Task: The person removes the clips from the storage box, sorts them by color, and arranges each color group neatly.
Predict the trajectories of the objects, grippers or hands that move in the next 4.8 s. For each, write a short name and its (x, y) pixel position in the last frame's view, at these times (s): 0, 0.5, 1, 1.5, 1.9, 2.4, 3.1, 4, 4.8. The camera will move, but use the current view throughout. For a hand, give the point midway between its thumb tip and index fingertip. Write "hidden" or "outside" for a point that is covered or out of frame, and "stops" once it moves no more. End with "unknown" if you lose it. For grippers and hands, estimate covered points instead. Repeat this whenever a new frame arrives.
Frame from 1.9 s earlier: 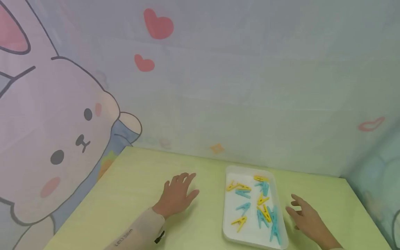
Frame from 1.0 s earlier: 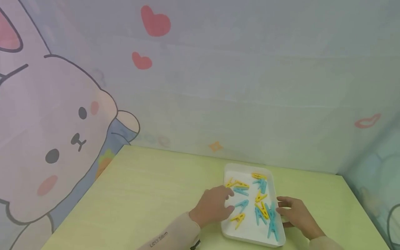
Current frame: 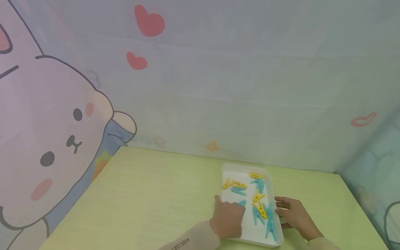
yellow clothespin: (239, 218) (242, 216) (240, 209) (238, 201) (221, 193) (189, 181) (170, 174) hidden (169, 178)
left hand: (235, 216) (236, 213) (237, 204) (236, 194) (220, 186) (190, 175) (170, 170) (173, 168) (211, 173)

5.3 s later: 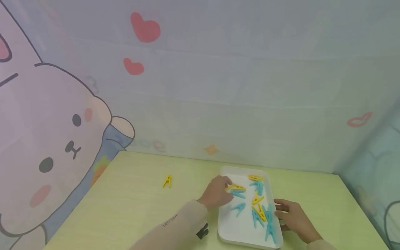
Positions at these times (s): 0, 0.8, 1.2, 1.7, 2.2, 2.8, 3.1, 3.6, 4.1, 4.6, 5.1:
blue clothespin: (239, 208) (239, 208) (243, 204) (243, 204) (240, 194) (232, 187) (220, 185) (203, 184) (192, 180) stops
left hand: (227, 187) (238, 198) (239, 201) (239, 201) (237, 192) (227, 183) (218, 180) (202, 178) (191, 177) (188, 179) (187, 180)

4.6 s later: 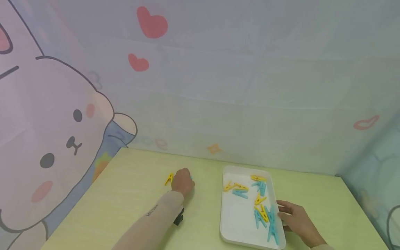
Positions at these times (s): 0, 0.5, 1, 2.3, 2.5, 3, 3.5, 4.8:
left hand: (189, 177) (188, 178) (189, 177) (207, 175) (212, 175) (225, 176) (236, 181) (236, 188)

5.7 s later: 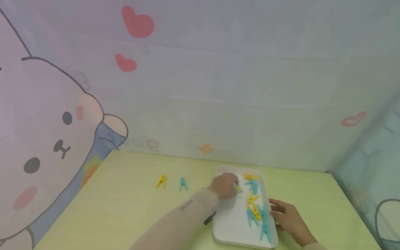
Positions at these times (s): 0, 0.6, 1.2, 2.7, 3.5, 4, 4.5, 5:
blue clothespin: (239, 190) (233, 182) (221, 177) hidden hidden hidden (198, 183) (198, 183)
left hand: (231, 184) (228, 179) (219, 174) (195, 178) (196, 177) (213, 168) (226, 173) (232, 180)

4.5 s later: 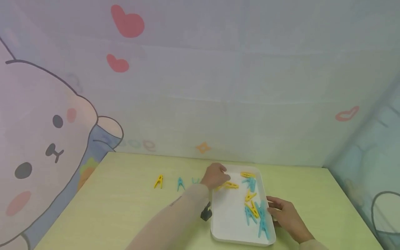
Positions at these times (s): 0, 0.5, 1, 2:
left hand: (224, 172) (230, 178) (232, 180) (233, 182)

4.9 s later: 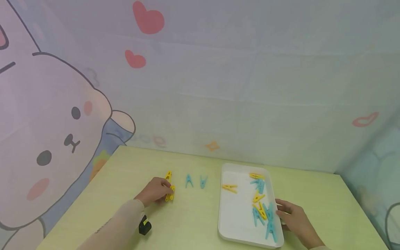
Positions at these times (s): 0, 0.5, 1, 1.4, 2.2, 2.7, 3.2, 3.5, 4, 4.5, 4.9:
yellow clothespin: (171, 193) (164, 192) stops
left hand: (173, 186) (164, 185) (164, 187) (164, 183) (201, 172) (226, 175) (234, 176) (234, 179) (233, 181) (236, 183) (239, 185)

